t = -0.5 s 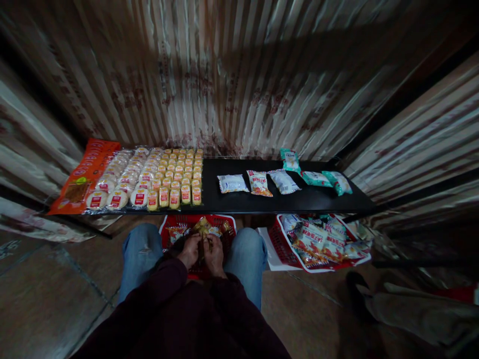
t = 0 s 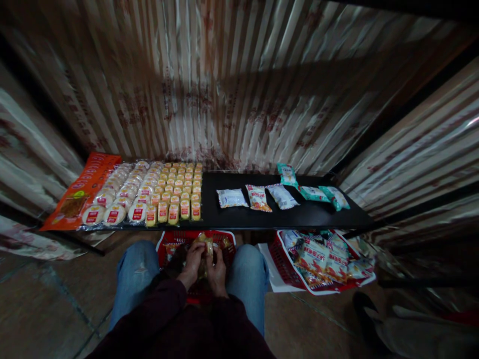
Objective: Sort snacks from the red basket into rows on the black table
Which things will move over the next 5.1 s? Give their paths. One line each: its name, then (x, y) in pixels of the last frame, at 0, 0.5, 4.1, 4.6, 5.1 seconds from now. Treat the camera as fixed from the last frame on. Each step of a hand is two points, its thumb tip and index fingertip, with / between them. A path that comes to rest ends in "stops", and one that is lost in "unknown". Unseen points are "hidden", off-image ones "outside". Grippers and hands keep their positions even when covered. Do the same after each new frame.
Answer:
small yellow wrapped cake: (209, 248) (215, 232) hidden (207, 170) (207, 170)
left hand: (204, 250)/(204, 247) (208, 236)/(211, 234) unknown
right hand: (209, 254)/(211, 248) (216, 235)/(220, 228) unknown

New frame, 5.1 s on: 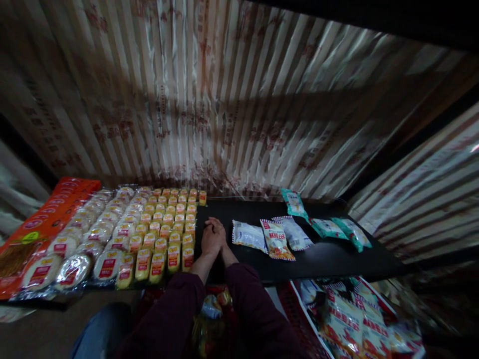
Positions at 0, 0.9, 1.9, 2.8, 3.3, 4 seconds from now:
small yellow wrapped cake: hidden hidden hidden (191, 315) (182, 328) (184, 327)
right hand: (210, 226)/(203, 224) (211, 303)/(203, 288) (199, 309)/(196, 295) (202, 318)/(202, 309) (193, 328)/(193, 317) (191, 328)/(194, 319)

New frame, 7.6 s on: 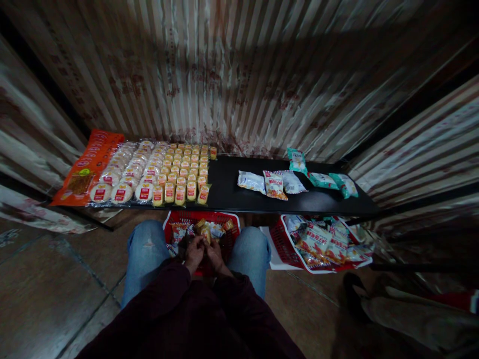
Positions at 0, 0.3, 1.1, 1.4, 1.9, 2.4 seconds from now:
small yellow wrapped cake: (205, 234) (209, 233) (217, 228) (222, 220) (224, 199) (225, 185)
left hand: (203, 243)/(205, 239) (204, 243)/(206, 237) (211, 236)/(214, 228) (216, 229)/(219, 225) (218, 211)/(222, 204) (224, 194)/(225, 189)
right hand: (204, 238)/(202, 236) (209, 237)/(209, 234) (219, 232)/(221, 227) (224, 227)/(225, 224) (226, 207)/(229, 204) (226, 194)/(230, 189)

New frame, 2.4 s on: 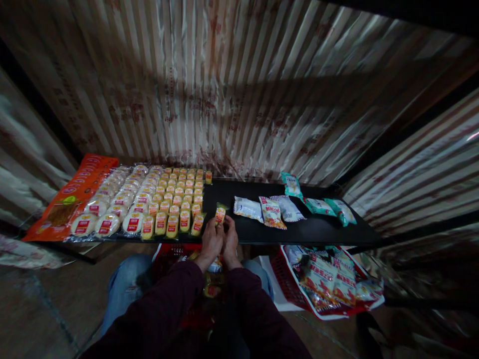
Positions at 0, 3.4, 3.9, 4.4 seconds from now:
small yellow wrapped cake: (219, 214) hidden (208, 183) (208, 183)

